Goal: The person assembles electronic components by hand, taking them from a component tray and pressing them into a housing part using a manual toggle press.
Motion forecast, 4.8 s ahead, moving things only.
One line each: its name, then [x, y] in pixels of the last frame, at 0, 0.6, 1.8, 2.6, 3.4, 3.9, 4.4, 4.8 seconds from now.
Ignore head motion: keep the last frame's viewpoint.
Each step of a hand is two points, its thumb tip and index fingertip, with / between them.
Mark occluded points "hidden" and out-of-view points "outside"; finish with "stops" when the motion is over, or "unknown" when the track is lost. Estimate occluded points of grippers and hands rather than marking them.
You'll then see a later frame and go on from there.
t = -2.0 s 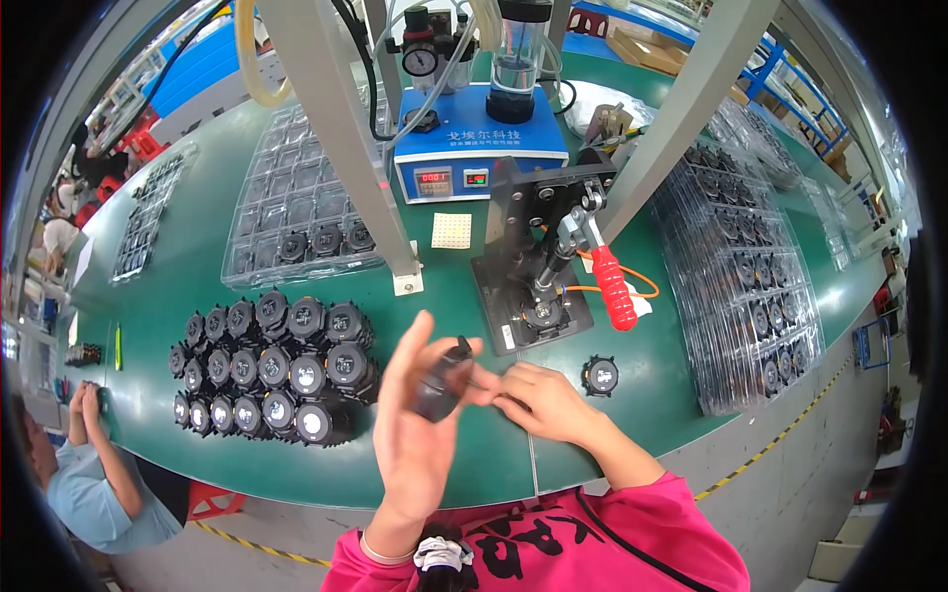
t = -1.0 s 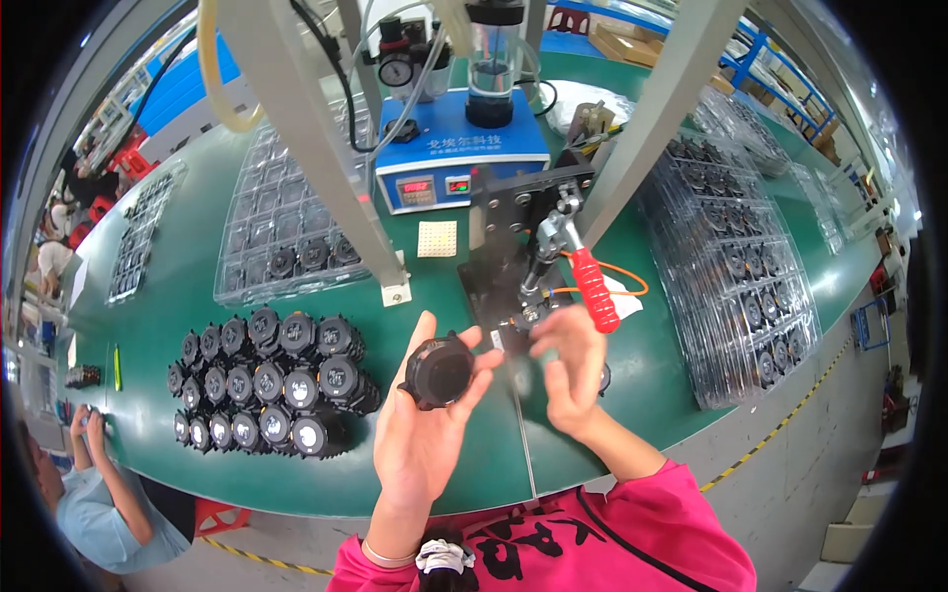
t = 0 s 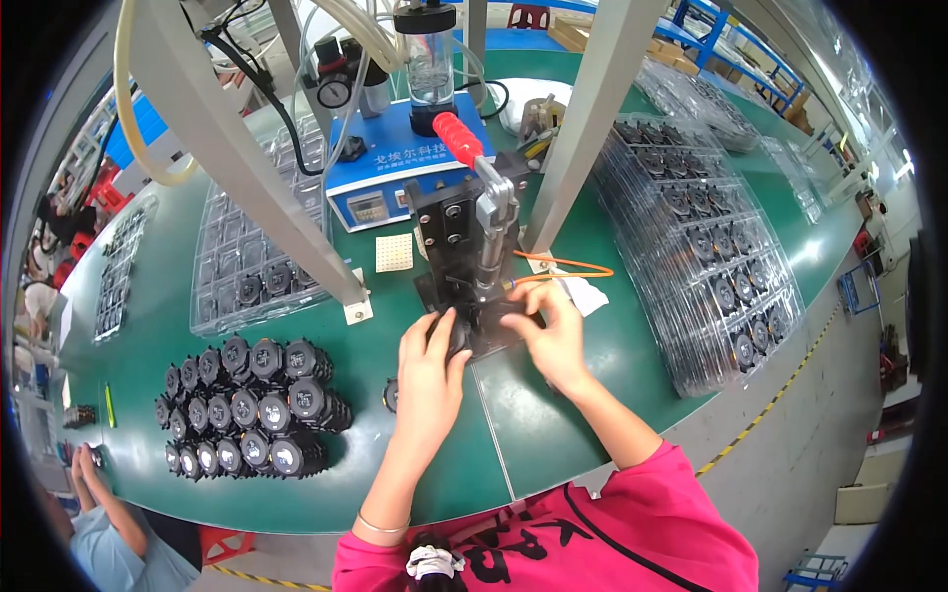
red toggle press lever handle: [458, 139] [458, 139] [458, 139] [458, 139] [458, 139] [458, 139] [458, 139] [537, 310]
round black watch housing: [452, 334] hidden [477, 326] stops
round black watch housing: [499, 318] [532, 395] [569, 375] [570, 370] [577, 351] stops
round black watch housing: [393, 395] [393, 395] [434, 410] [422, 424] [416, 415] [396, 412] [401, 384] [432, 393]
left hand: [463, 354]/[450, 310] [491, 358]/[470, 307] [462, 431]/[398, 369] [431, 456]/[395, 367] [345, 415]/[403, 355] [342, 416]/[385, 361] [410, 397]/[396, 358] [443, 414]/[433, 373]
right hand: [511, 318]/[528, 312] [512, 195]/[519, 181] [564, 400]/[581, 384] [569, 396]/[556, 352] [534, 356]/[544, 297] [453, 353]/[517, 276] [482, 369]/[573, 280] [483, 333]/[520, 272]

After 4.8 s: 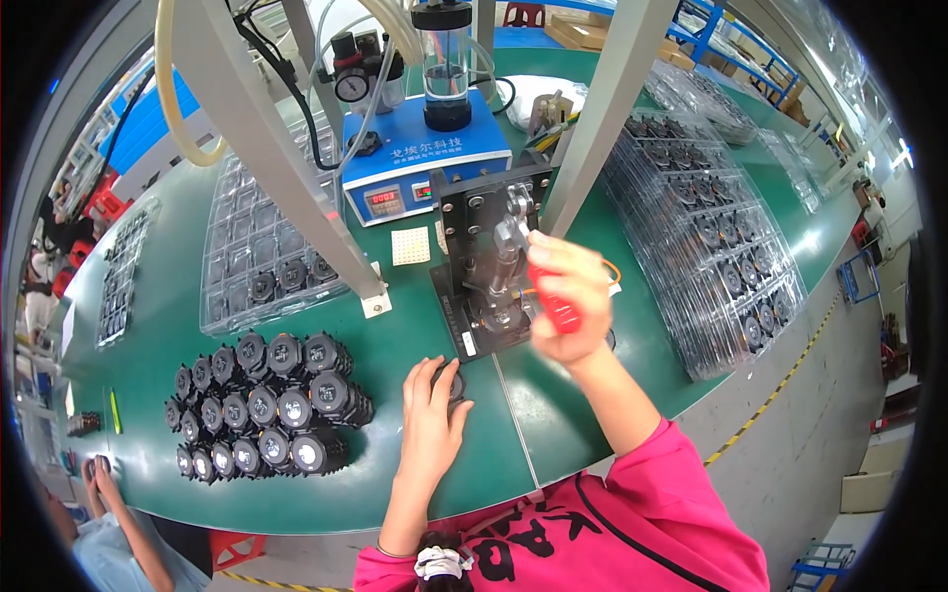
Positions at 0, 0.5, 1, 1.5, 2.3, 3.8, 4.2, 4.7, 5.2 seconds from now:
red toggle press lever handle: [555, 296] [476, 139] [476, 139] [531, 157] [539, 292] stops
round black watch housing: [502, 318] [495, 318] [597, 337] stops
round black watch housing: [450, 385] [447, 381] hidden hidden [496, 319] stops
round black watch housing: [329, 394] [329, 394] [329, 394] [329, 394] [333, 394] [417, 394] [423, 393] [439, 395] [424, 378]
left hand: [462, 405]/[451, 365] [454, 400]/[447, 360] [509, 344]/[504, 294] [543, 216]/[508, 140] [343, 497]/[330, 500] [432, 425]/[392, 344] [364, 419]/[406, 336] [392, 429]/[418, 346] [441, 398]/[401, 350]
right hand: [512, 315]/[546, 256] [513, 320]/[517, 306] [599, 336]/[603, 312] [590, 341]/[591, 317] [365, 424]/[339, 384] [508, 400]/[514, 362] [511, 400]/[518, 366] [424, 431]/[406, 390] [498, 350]/[546, 301]

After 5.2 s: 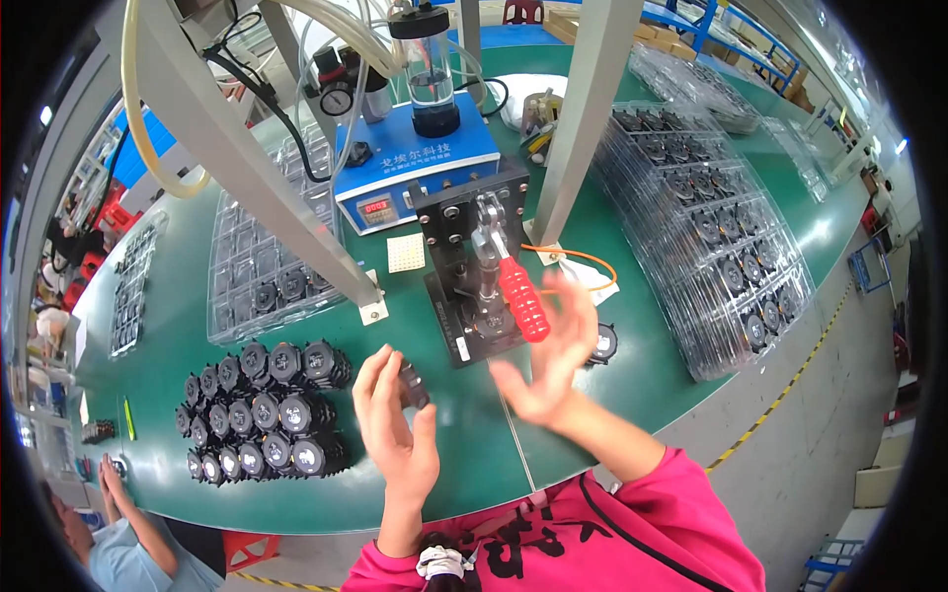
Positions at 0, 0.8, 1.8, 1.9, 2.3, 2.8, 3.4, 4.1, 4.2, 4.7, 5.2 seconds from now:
round black watch housing: [489, 323] [503, 322] [580, 347] [578, 338] [605, 335] [618, 331] stops
round black watch housing: [412, 385] [466, 335] [484, 327] [485, 326] [492, 323] stops
round black watch housing: hidden [382, 381] [382, 381] [382, 381] [378, 387] [392, 424] [406, 433] [436, 395] [436, 392] [436, 380] [452, 382]
left hand: [432, 404]/[392, 357] [477, 356]/[464, 311] [505, 343]/[535, 320] [482, 362]/[497, 310] [407, 412]/[355, 345] [451, 440]/[323, 373] [469, 450]/[345, 396] [390, 404]/[438, 337] unknown
right hand: [489, 356]/[535, 305] [513, 331]/[528, 314] [595, 368]/[574, 337] [597, 363]/[577, 338] [617, 361]/[593, 296] [522, 397]/[518, 385] [523, 398]/[519, 387] [523, 400]/[517, 387] [524, 398]/[519, 379] [499, 305]/[528, 245] [513, 300]/[526, 310]

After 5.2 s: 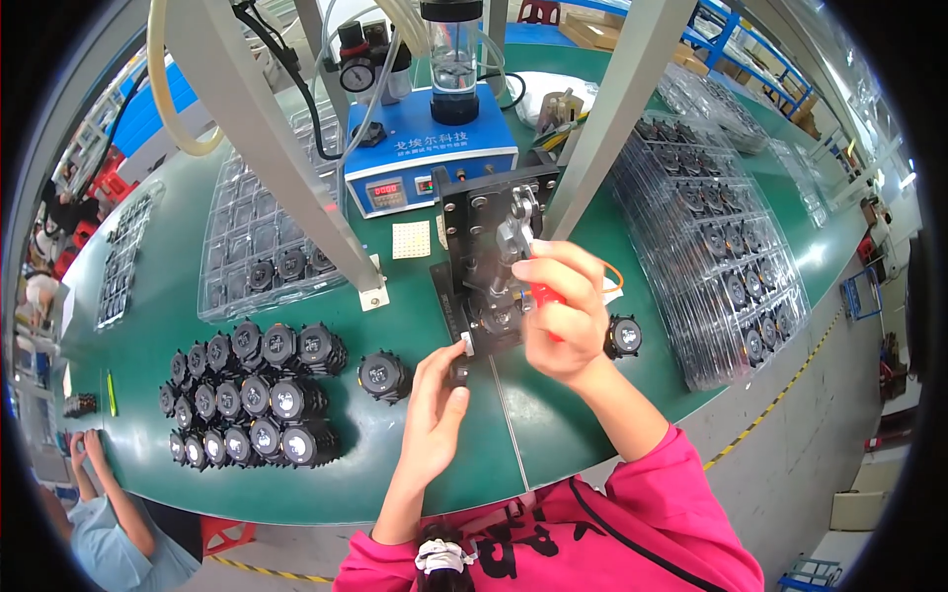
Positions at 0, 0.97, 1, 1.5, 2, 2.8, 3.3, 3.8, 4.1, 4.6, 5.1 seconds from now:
red toggle press lever handle: [545, 296] [545, 312] [545, 312] [545, 312] [544, 306] [489, 136] [489, 136] [489, 136] [489, 136] [573, 244] [556, 298]
round black watch housing: [499, 318] [499, 318] [499, 318] [499, 318] [499, 318] [501, 331] [254, 390] [245, 281] [253, 282] [233, 286] [233, 286]
round black watch housing: [456, 376] hidden hidden hidden [520, 401] [531, 387] [496, 321] stops
left hand: [463, 387]/[460, 345] [505, 420]/[497, 383] [505, 420]/[497, 383] [505, 420]/[497, 383] [521, 417]/[521, 378] [511, 367]/[507, 319] [277, 410]/[258, 351] [248, 299]/[252, 260] [257, 302]/[261, 265] [212, 297]/[207, 256] [399, 414]/[371, 352]
right hand: [528, 296]/[545, 307] [500, 387]/[501, 394] [499, 387]/[501, 394] [498, 385]/[501, 393] [521, 346]/[568, 284] [524, 406]/[525, 369] [504, 343]/[493, 306] [510, 357]/[502, 302] [518, 343]/[530, 336] [581, 236]/[584, 262] [539, 392]/[522, 370]

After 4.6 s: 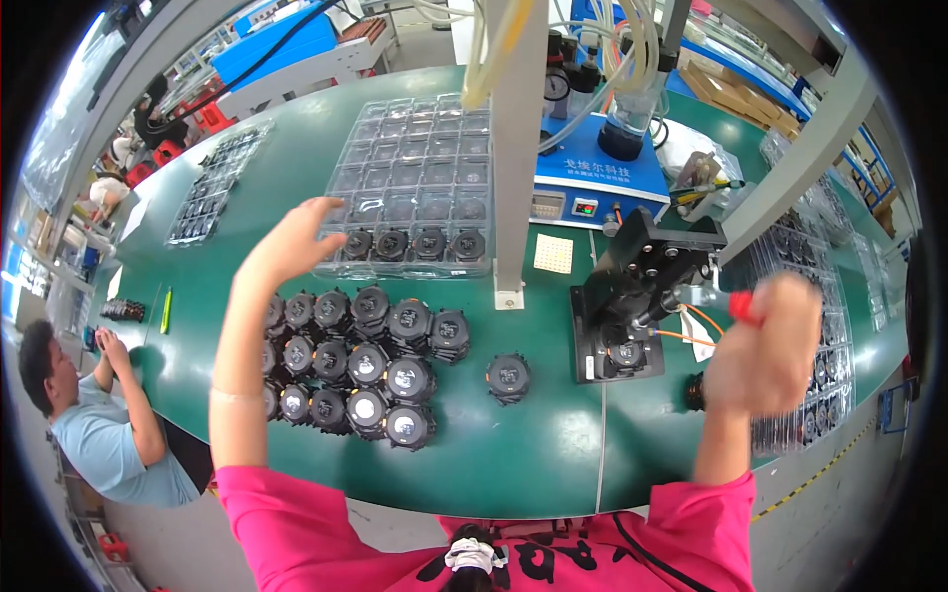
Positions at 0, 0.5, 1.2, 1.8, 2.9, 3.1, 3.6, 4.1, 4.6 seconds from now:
red toggle press lever handle: [749, 308] [704, 344] [708, 344] [708, 344] [708, 344] [708, 344] [708, 344] [697, 346] [697, 193]
round black watch housing: [627, 352] [627, 352] [627, 352] [627, 352] [627, 352] [627, 352] [627, 352] [627, 352] [592, 384]
round black watch housing: [508, 376] [508, 376] [519, 379] [604, 438] [570, 412] [569, 415] [578, 412] [604, 422] [638, 418]
left hand: [338, 244]/[343, 202] [514, 413]/[517, 348] [517, 406]/[515, 334] [590, 473]/[548, 390] [508, 413]/[539, 351] [511, 418]/[533, 353] [506, 416]/[538, 365] [594, 443]/[592, 397] [619, 379]/[626, 342]
right hand: [759, 304]/[747, 322] [660, 421]/[646, 398] [589, 436]/[586, 430] [589, 436]/[585, 428] [590, 432]/[586, 425] [591, 433]/[587, 427] [587, 435]/[583, 425] [660, 372]/[705, 347] [676, 369]/[683, 352]

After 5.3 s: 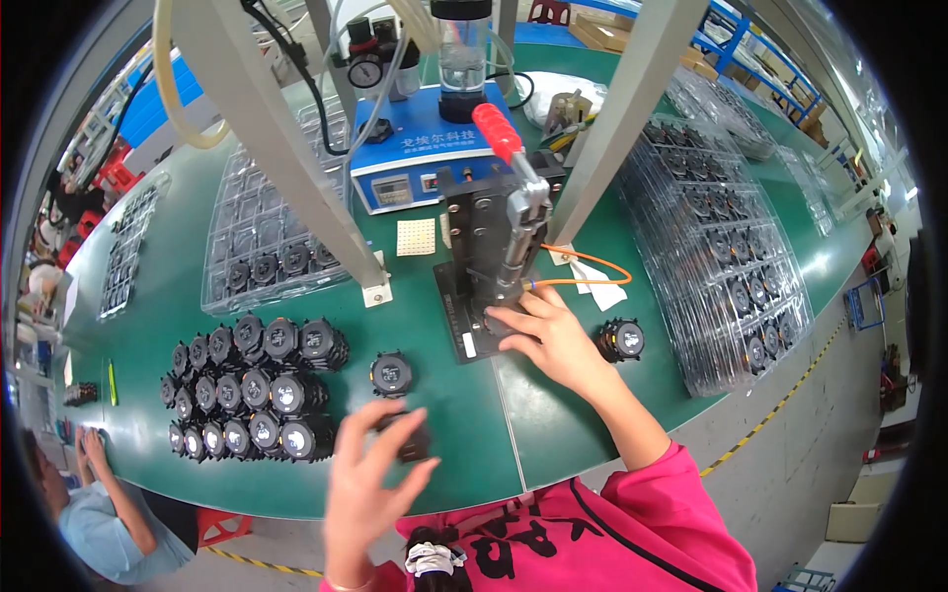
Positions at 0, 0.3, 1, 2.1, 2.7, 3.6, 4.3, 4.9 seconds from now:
red toggle press lever handle: [498, 133] [498, 133] [498, 133] [498, 133] [498, 133] [561, 299] stops
round black watch housing: [406, 437] [201, 334] [220, 287] [211, 292] stops
round black watch housing: [502, 321] [499, 323] [506, 323] hidden [509, 323] [483, 328] stops
round black watch housing: [391, 373] [391, 373] [391, 373] [391, 373] [391, 373] hidden [416, 408] [449, 433]
left hand: [425, 461]/[415, 414] [215, 356]/[204, 308] [222, 299]/[221, 273] [500, 286]/[511, 281] [497, 289]/[486, 282] [411, 400]/[400, 360] [466, 429]/[370, 357] [517, 483]/[388, 372]
right hand: [503, 346]/[495, 309] [518, 337]/[507, 305] [524, 347]/[515, 314] [530, 353]/[512, 313] [541, 374]/[532, 361] [553, 334]/[552, 329] [509, 394]/[504, 389] [505, 396]/[499, 387]

